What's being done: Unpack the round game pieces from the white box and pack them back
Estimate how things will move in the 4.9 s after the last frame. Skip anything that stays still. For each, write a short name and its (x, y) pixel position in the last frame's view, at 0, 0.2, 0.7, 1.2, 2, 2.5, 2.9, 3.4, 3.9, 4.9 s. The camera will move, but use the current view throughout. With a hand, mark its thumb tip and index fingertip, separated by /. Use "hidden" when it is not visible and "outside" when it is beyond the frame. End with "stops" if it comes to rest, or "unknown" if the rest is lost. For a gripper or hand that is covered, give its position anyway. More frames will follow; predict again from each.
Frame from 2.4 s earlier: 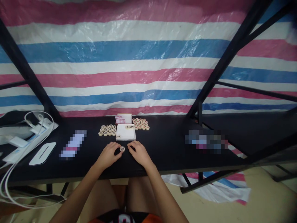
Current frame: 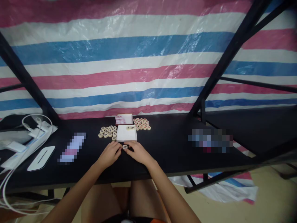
round wooden piece, dark character: (125, 147) (125, 149) (123, 149) (122, 151) (124, 151) (124, 151) (107, 142) (110, 138) stops
round wooden piece, dark character: (132, 128) (132, 128) (132, 128) (132, 128) (132, 128) (132, 128) (132, 128) (132, 128) (131, 129) (128, 144)
left hand: (121, 149)/(123, 151) (121, 149)/(123, 151) (123, 150)/(124, 146) (124, 153)/(122, 151) (125, 153)/(126, 151) (123, 154)/(125, 153) (105, 144)/(106, 144) (108, 143)/(111, 140) (121, 146)/(125, 144) (118, 147)/(122, 146)
right hand: (125, 150)/(122, 145) (127, 153)/(123, 146) (128, 152)/(124, 149) (129, 151)/(125, 150) (127, 151)/(126, 151) (129, 149)/(127, 148) (131, 148)/(128, 140) (132, 147)/(128, 141) (133, 131)/(130, 131) (128, 147)/(126, 143)

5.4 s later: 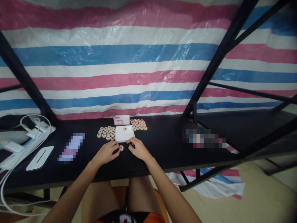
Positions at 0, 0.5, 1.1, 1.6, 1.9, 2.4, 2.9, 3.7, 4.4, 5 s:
round wooden piece, dark character: (121, 148) (109, 147) (99, 139) (104, 138) stops
round wooden piece, dark character: (125, 129) (125, 129) (125, 129) (125, 129) (125, 129) (125, 130) (124, 128) (122, 149) (113, 149) (98, 143)
left hand: (120, 150)/(120, 150) (109, 148)/(110, 150) (99, 138)/(100, 141) (105, 138)/(106, 142) (106, 139)/(107, 141) (108, 140)/(109, 140) (111, 145)/(114, 146) (117, 151)/(122, 147) (115, 149)/(112, 151) (100, 143)/(99, 146)
right hand: (131, 146)/(127, 145) (130, 145)/(127, 145) (130, 145)/(127, 146) (130, 146)/(127, 146) (130, 143)/(126, 143) (123, 132)/(123, 129) (124, 130)/(121, 127) (127, 149)/(123, 146) (129, 149)/(126, 149) (129, 148)/(125, 147)

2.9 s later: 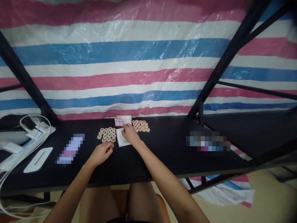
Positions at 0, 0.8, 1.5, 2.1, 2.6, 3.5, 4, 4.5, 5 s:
round wooden piece, dark character: (124, 129) (122, 152) (113, 152) (98, 145) (99, 140) stops
left hand: (111, 148)/(114, 149) (117, 153)/(122, 150) (114, 152)/(112, 153) (99, 145)/(99, 148) (99, 145)/(101, 142) (104, 145)/(107, 143) (136, 155)/(134, 157) (133, 151)/(135, 153) (133, 150)/(135, 152)
right hand: (124, 131)/(122, 128) (128, 152)/(124, 149) (129, 151)/(126, 152) (130, 151)/(126, 150) (124, 155)/(122, 151) (121, 158)/(120, 151) (151, 128)/(149, 125) (148, 133)/(147, 131) (148, 131)/(148, 131)

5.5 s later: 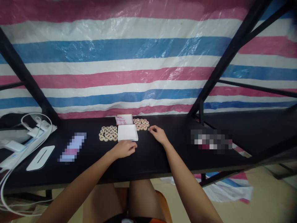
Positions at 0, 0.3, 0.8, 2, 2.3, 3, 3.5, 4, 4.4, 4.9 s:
round wooden piece, red character: (149, 129) (149, 129) (150, 129) (134, 137) stops
round wooden piece, red character: (145, 128) (145, 128) (145, 128) hidden hidden (144, 129) (135, 132) stops
left hand: (133, 148)/(136, 149) (132, 143)/(136, 144) (131, 140)/(133, 140) stops
right hand: (150, 129)/(149, 130) (150, 129)/(149, 130) (149, 130)/(149, 128) (135, 138)/(133, 137) (142, 131)/(139, 129) (145, 131)/(143, 131) (133, 132)/(132, 133) (136, 130)/(135, 132) (145, 130)/(144, 127) (142, 130)/(142, 130)

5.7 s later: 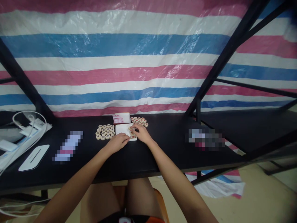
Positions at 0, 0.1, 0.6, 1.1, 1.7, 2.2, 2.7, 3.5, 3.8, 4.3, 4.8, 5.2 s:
round wooden piece, red character: (146, 125) (146, 125) (146, 125) (146, 125) (146, 125) (146, 125) (146, 125) (146, 125) (146, 126) (146, 126) (130, 130) (131, 127)
right hand: (131, 130)/(130, 129) (131, 130)/(130, 130) (132, 129)/(131, 132) (133, 130)/(132, 132) (132, 130)/(132, 131) (133, 130)/(132, 131) (133, 130)/(132, 131) (144, 129)/(143, 125) (146, 128)/(145, 126) (146, 126)/(145, 126) (131, 131)/(130, 130) (131, 128)/(130, 127)

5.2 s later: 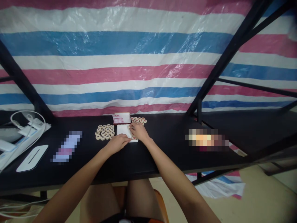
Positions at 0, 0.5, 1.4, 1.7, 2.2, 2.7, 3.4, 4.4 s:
round wooden piece, red character: (138, 128) (138, 128) (138, 128) (138, 128) (139, 128) (131, 133) (131, 135) (131, 135)
right hand: (131, 128)/(129, 127) (132, 128)/(131, 127) (132, 127)/(132, 127) (141, 127)/(140, 126) (140, 130)/(138, 128) (131, 136)/(129, 134) (143, 128)/(141, 124) (141, 128)/(139, 125)

